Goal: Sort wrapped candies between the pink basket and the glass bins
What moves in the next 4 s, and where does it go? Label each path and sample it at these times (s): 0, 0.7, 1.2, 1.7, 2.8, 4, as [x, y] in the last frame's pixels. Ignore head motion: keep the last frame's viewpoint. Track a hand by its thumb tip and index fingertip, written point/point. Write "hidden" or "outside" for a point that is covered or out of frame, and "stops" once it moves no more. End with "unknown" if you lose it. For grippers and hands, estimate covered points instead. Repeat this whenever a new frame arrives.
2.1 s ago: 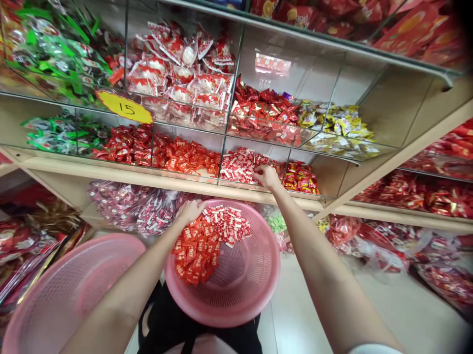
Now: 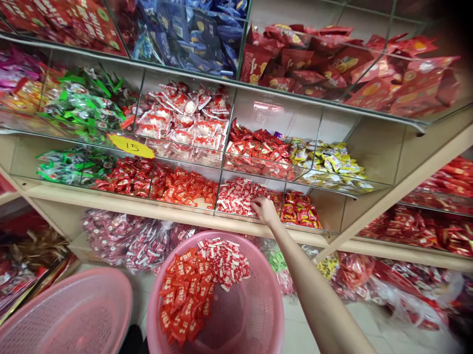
handful of red-and-white wrapped candies: hidden hidden [253, 196] [260, 197] [236, 245] [242, 250]
right hand: [253, 203]/[250, 202] [256, 196]/[254, 199] [246, 199]/[252, 197] [255, 202]/[254, 196] [233, 244]/[233, 243] [242, 245]/[238, 241]

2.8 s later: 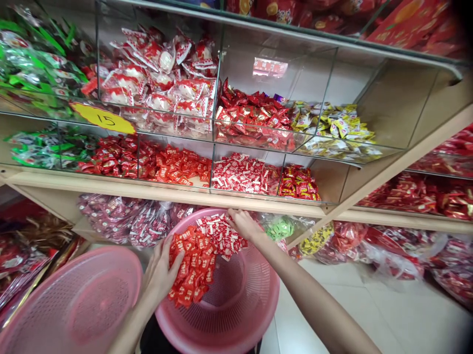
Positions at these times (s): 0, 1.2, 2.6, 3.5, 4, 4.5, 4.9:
right hand: [230, 219]/[229, 219] [238, 220]/[234, 217] [238, 204]/[233, 202] [244, 179]/[246, 173] [246, 180]/[251, 175] [249, 176]/[251, 172] [248, 176]/[253, 177]

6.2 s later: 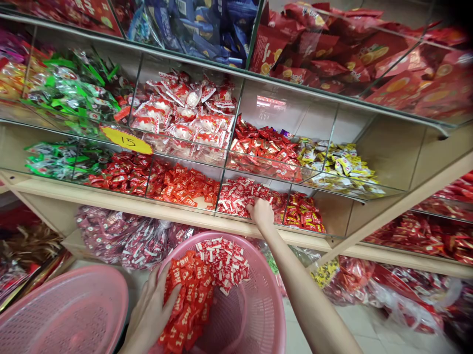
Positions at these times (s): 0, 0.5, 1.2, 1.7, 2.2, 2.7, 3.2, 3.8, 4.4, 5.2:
handful of red-and-white wrapped candies: hidden [261, 204] [259, 203] [258, 202] [223, 247] [213, 247] [210, 247] [200, 246] hidden hidden
right hand: [251, 204]/[253, 205] [256, 200]/[258, 200] [251, 206]/[258, 200] [254, 205]/[258, 199] [220, 248]/[220, 244] [218, 243]/[210, 243] [210, 245]/[204, 245] [207, 248]/[197, 247] [237, 208]/[233, 203] [246, 213]/[247, 211]

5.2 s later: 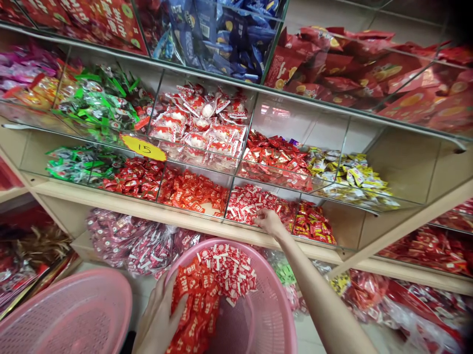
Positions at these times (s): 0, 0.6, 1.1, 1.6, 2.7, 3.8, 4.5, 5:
handful of red-and-white wrapped candies: [263, 214] [272, 213] [253, 255] [264, 269] [242, 260] [259, 268] [254, 272] [251, 275]
right hand: [254, 220]/[255, 219] [268, 211]/[268, 203] [259, 256]/[257, 240] [266, 271]/[263, 257] [249, 259]/[239, 250] [264, 273]/[256, 256] unknown

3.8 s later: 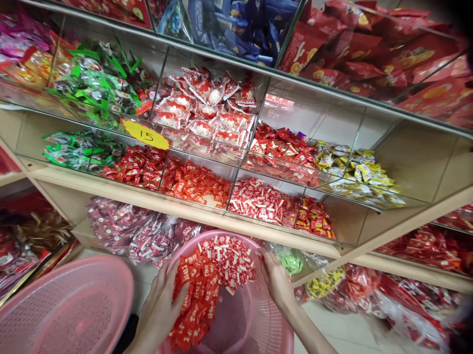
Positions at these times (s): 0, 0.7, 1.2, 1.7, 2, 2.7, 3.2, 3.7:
handful of red-and-white wrapped candies: [259, 260] [254, 263] [251, 265] hidden hidden hidden hidden hidden

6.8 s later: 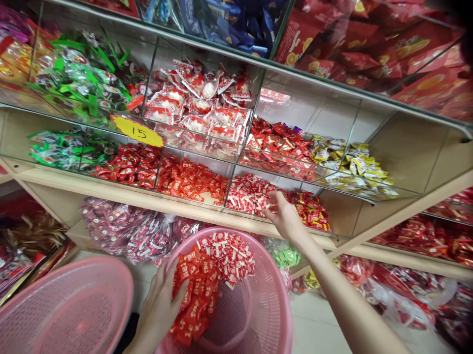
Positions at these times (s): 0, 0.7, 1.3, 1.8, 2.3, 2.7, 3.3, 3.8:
handful of red-and-white wrapped candies: [271, 203] [256, 253] [251, 251] [248, 252] [246, 258] hidden hidden hidden
right hand: [265, 210]/[265, 196] [262, 258]/[255, 252] [259, 254]/[253, 251] [255, 254]/[248, 243] [258, 259]/[248, 250] [257, 261]/[249, 254] [256, 257]/[247, 250] [253, 257]/[253, 262]

